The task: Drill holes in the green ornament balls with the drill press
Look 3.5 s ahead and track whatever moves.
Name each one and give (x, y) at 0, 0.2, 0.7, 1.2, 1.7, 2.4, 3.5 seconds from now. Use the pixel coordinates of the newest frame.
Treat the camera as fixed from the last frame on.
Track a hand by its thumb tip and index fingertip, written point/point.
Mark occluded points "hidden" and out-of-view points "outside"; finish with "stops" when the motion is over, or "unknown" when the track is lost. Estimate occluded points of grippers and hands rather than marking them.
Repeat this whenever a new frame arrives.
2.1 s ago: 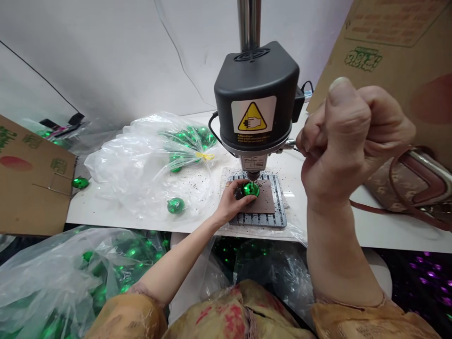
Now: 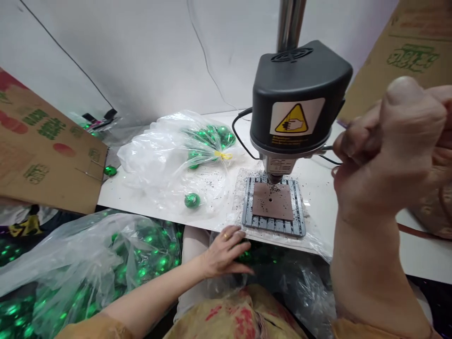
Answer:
green ornament ball: (194, 162) (195, 164) (196, 166) (243, 183) (270, 193) (276, 193) (279, 192)
left hand: (248, 257)/(249, 241) (207, 178)/(211, 174) (199, 168)/(198, 160) (239, 179)/(244, 174) (267, 199)/(263, 186) (273, 199)/(267, 185) (279, 200)/(270, 186)

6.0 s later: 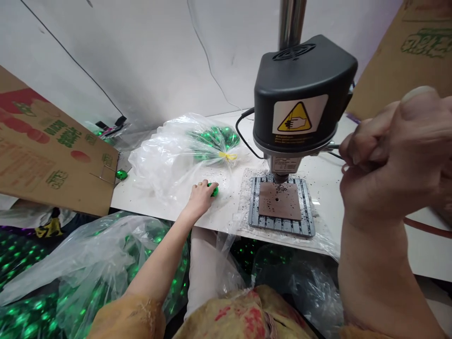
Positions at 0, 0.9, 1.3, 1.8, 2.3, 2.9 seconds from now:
green ornament ball: (213, 190) (281, 188) (289, 191) (288, 191) (287, 190) (283, 192)
metal drill press lever: hidden (345, 142) (344, 141) (340, 149) (337, 153) (342, 143)
left hand: (214, 194)/(218, 184) (276, 196)/(267, 181) (284, 204)/(275, 186) (284, 204)/(274, 186) (285, 203)/(275, 186) (282, 203)/(271, 187)

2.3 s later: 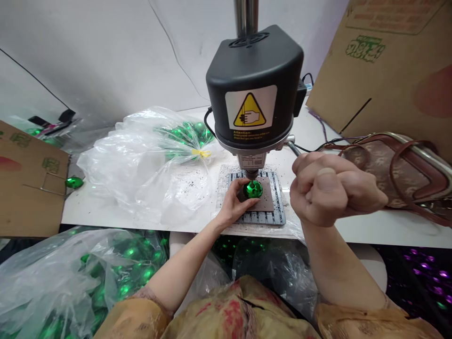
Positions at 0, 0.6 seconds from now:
right hand: (309, 172)/(335, 198) (342, 73)/(342, 141)

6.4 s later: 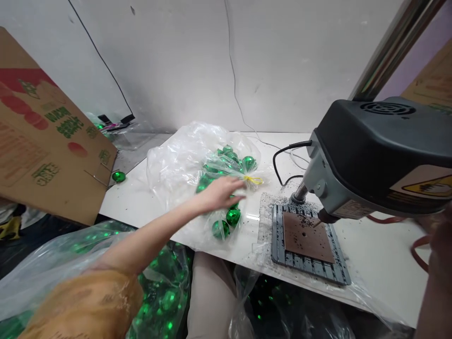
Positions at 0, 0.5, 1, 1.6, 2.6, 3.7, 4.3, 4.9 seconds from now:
green ornament ball: (220, 229) (220, 232) (234, 236) (293, 230) (315, 226) (321, 231) stops
metal drill press lever: hidden hidden (449, 211) outside outside outside (441, 212) (442, 213)
left hand: (244, 195)/(245, 189) (224, 236)/(224, 224) (240, 236)/(235, 222) (286, 223)/(276, 212) (316, 235)/(303, 213) (321, 239)/(308, 218) stops

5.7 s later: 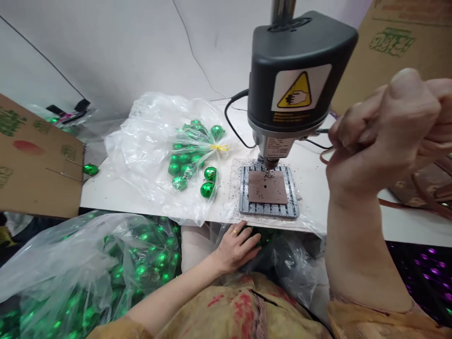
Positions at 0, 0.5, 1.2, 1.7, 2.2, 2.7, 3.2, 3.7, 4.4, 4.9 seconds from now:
green ornament ball: (207, 189) (210, 189) (257, 180) (266, 180) (269, 180) (269, 179) (268, 179) (260, 197) hidden hidden
green ornament ball: (210, 174) (210, 174) (210, 174) (210, 174) (210, 174) (210, 174) (210, 174) (210, 174) (213, 174) (248, 173)
metal drill press lever: (323, 132) (324, 131) (330, 126) (334, 123) (331, 125) (325, 131) (323, 137) (328, 123) stops
left hand: (256, 246)/(261, 236) (215, 192)/(213, 182) (260, 186)/(254, 168) (271, 188)/(263, 174) (274, 189)/(264, 173) (275, 189)/(264, 173) (274, 189)/(264, 174) (267, 203)/(255, 191) (215, 167)/(213, 166) (249, 171)/(245, 165)
right hand: (410, 74)/(382, 137) (403, 77)/(376, 141) (391, 87)/(371, 145) (396, 87)/(375, 145) (385, 102)/(374, 155) (355, 143)/(362, 174) (334, 162)/(352, 187) (397, 51)/(376, 122) (400, 60)/(377, 127) (400, 66)/(374, 129)

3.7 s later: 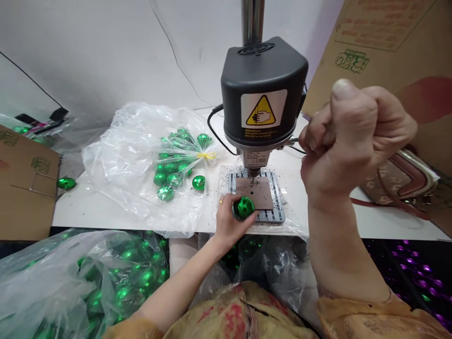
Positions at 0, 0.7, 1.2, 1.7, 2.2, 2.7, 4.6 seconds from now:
green ornament ball: (199, 183) (202, 184) (235, 183) (248, 185) (254, 189) (254, 189) hidden
left hand: (255, 211)/(243, 200) (204, 176)/(201, 175) (235, 181)/(231, 174) (252, 193)/(244, 177) (259, 195)/(250, 181) (259, 194)/(251, 181) (202, 184)/(209, 179)
right hand: (340, 83)/(334, 140) (343, 90)/(334, 145) (344, 95)/(333, 146) (344, 97)/(332, 150) (346, 98)/(337, 150) (326, 143)/(328, 179) unknown

